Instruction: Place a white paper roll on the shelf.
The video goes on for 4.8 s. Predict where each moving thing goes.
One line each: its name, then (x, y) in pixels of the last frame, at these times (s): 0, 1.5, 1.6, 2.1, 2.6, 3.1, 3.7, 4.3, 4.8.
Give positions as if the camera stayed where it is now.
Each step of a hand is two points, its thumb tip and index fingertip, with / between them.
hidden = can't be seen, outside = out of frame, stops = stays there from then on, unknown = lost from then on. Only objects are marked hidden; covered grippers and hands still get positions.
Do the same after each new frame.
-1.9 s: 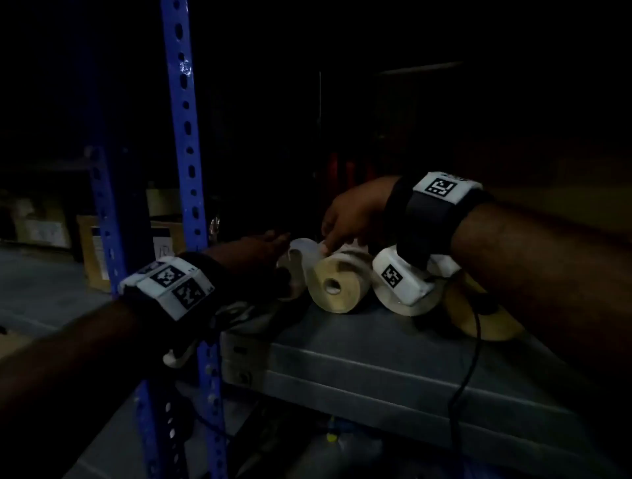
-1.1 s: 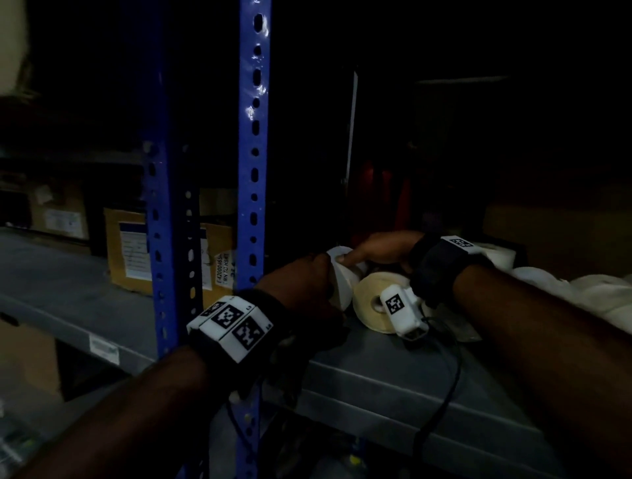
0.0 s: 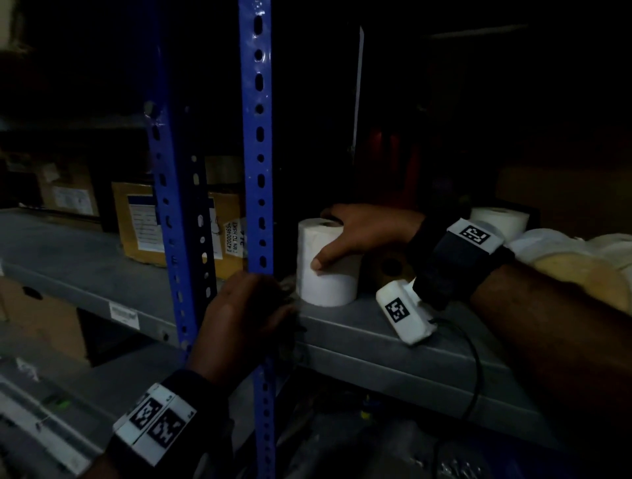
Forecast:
plain white paper roll: (327, 263) (313, 269) (315, 269) (326, 278) (326, 277) (320, 275) stops
white roll in wrinkled wrap: hidden hidden hidden hidden hidden hidden (380, 226) (370, 228) (375, 163)
left hand: (295, 314)/(280, 293) (299, 316)/(261, 233) (294, 306)/(275, 237) (293, 280)/(318, 228) (295, 283)/(318, 226) (345, 262)/(362, 193) (364, 231)/(353, 229) (365, 214)/(349, 211) (365, 211)/(352, 210)
right hand: (313, 261)/(315, 222) (309, 263)/(310, 212) (316, 262)/(315, 212) (324, 275)/(314, 225) (315, 276)/(310, 223) (345, 245)/(328, 225) (379, 206)/(386, 206) (381, 232)/(389, 238) (372, 181)/(373, 128)

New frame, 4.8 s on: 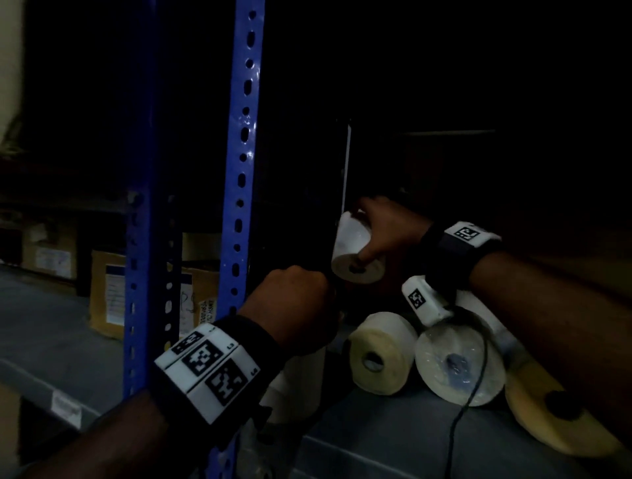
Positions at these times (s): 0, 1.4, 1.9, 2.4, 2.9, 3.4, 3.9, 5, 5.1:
white roll in wrinkled wrap: (357, 248) (329, 244) (320, 269) (301, 272) (291, 280) (293, 281) (295, 282) (302, 282) (302, 282)
left hand: (342, 304)/(329, 300) (326, 254)/(314, 201) (298, 250)/(305, 222) (257, 310)/(260, 283) (273, 334)/(256, 317) (276, 330)/(258, 312) (276, 321)/(265, 302) (298, 342)/(274, 343) (295, 338)/(277, 347)
right hand: (353, 266)/(355, 214) (307, 282)/(337, 202) (313, 286)/(319, 232) (290, 286)/(317, 223) (278, 296)/(305, 226) (287, 296)/(308, 231) (295, 299)/(308, 229) (304, 342)/(293, 299) (306, 336)/(296, 298)

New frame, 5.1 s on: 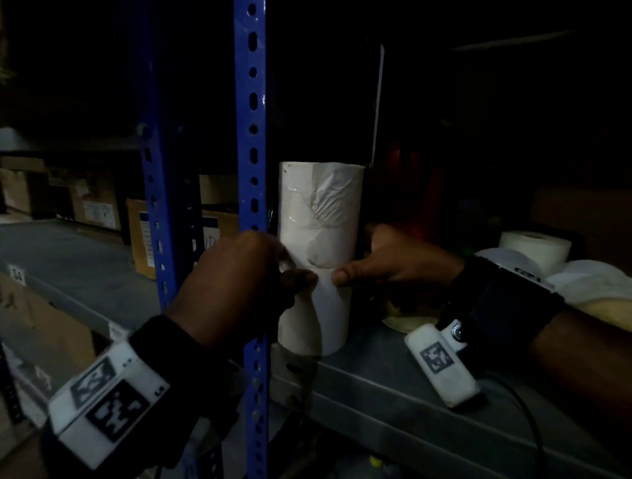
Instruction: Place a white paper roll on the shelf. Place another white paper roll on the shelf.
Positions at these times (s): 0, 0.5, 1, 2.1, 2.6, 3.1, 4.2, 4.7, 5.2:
plain white paper roll: (315, 309) (316, 309) (315, 309) (303, 292) stops
cream paper roll: (409, 312) (409, 312) (409, 312) (409, 312) (432, 298) (421, 295) (392, 319) (388, 325) (386, 323)
left hand: (320, 275)/(300, 283) (312, 267)/(299, 285) (312, 268)/(296, 284) (351, 262)/(356, 154) (442, 295)/(435, 253) (434, 341)/(415, 281) (360, 380)/(351, 365) (368, 385)/(332, 367) (377, 392)/(333, 363)
right hand: (331, 273)/(320, 236) (335, 269)/(330, 233) (334, 271)/(325, 232) (359, 246)/(344, 221) (415, 252)/(432, 258) (399, 260)/(419, 269) (358, 320)/(371, 271) (350, 317)/(376, 271) (345, 313)/(379, 266)

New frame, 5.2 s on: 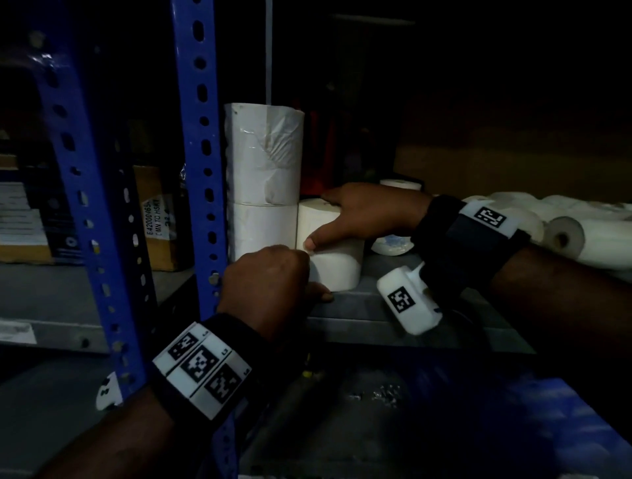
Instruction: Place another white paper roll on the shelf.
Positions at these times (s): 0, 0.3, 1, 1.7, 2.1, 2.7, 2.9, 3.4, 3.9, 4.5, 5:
cream paper roll: (330, 246) (329, 244) (343, 250) stops
white wrapped roll with end label: (392, 242) (392, 242) (392, 242) (407, 221) (408, 222) (410, 238) (405, 239) (406, 242) (415, 249) stops
left hand: (333, 295)/(295, 283) (335, 295)/(297, 283) (387, 185)/(384, 168) (386, 208)/(368, 204) (381, 194)/(359, 202) (382, 193)/(368, 196) (378, 264)/(371, 198) (388, 306)/(348, 207) (407, 304)/(363, 207) (417, 301)/(371, 200) (415, 302)/(370, 202)
right hand: (303, 241)/(316, 204) (311, 237)/(322, 200) (368, 135)/(367, 158) (384, 191)/(392, 206) (380, 192)/(397, 206) (395, 235)/(389, 201) (390, 245)/(367, 186) (387, 244)/(371, 197) (387, 235)/(385, 197) (382, 236)/(384, 202) (384, 234)/(385, 203)

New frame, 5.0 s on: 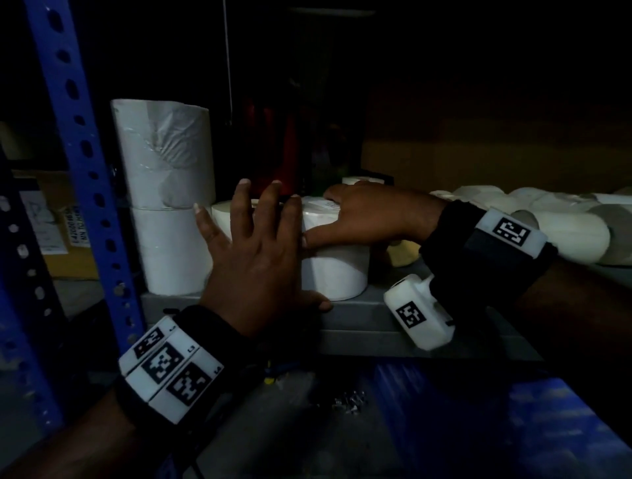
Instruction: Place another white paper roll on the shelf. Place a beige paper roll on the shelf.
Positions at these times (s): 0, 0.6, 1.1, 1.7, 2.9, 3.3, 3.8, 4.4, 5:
white wrapped roll with end label: (334, 250) (344, 241) stops
yellowed beige paper roll: (402, 251) (402, 251) (402, 251) (399, 230) (417, 250) (419, 253) (421, 255) (420, 252) (427, 252)
left hand: (335, 308)/(291, 201) (245, 319)/(249, 207) (283, 259)/(272, 183) (374, 248)/(355, 212) (372, 294)/(371, 204) (421, 314)/(371, 204) (419, 311)/(371, 207) (319, 186)/(321, 173) (370, 237)/(339, 197)
right hand: (296, 236)/(314, 202) (294, 217)/(292, 175) (291, 197)/(288, 186) (389, 198)/(402, 208) (396, 255)/(392, 204) (390, 253)/(393, 205) (394, 246)/(395, 206) (457, 161)/(432, 167) (418, 262)/(403, 189)

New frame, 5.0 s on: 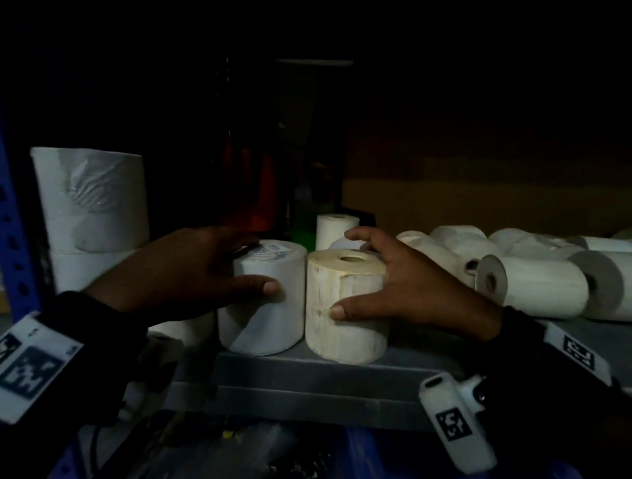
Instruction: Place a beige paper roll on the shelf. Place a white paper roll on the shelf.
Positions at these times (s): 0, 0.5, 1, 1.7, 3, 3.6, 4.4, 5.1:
yellowed beige paper roll: (347, 306) (346, 175) (247, 207) (256, 206) (352, 308) stops
left hand: (279, 289)/(268, 242) (248, 273)/(247, 245) (240, 278)/(245, 230) (246, 262)/(253, 230) (338, 368)/(295, 255) (355, 376)/(301, 255) (342, 350)/(304, 251) (344, 305)/(327, 249)
right hand: (333, 318)/(340, 234) (329, 161)/(365, 105) (220, 190)/(256, 135) (244, 207)/(282, 156) (357, 324)/(365, 255) (357, 321)/(367, 247) (377, 293)/(377, 229) (349, 209)/(364, 207)

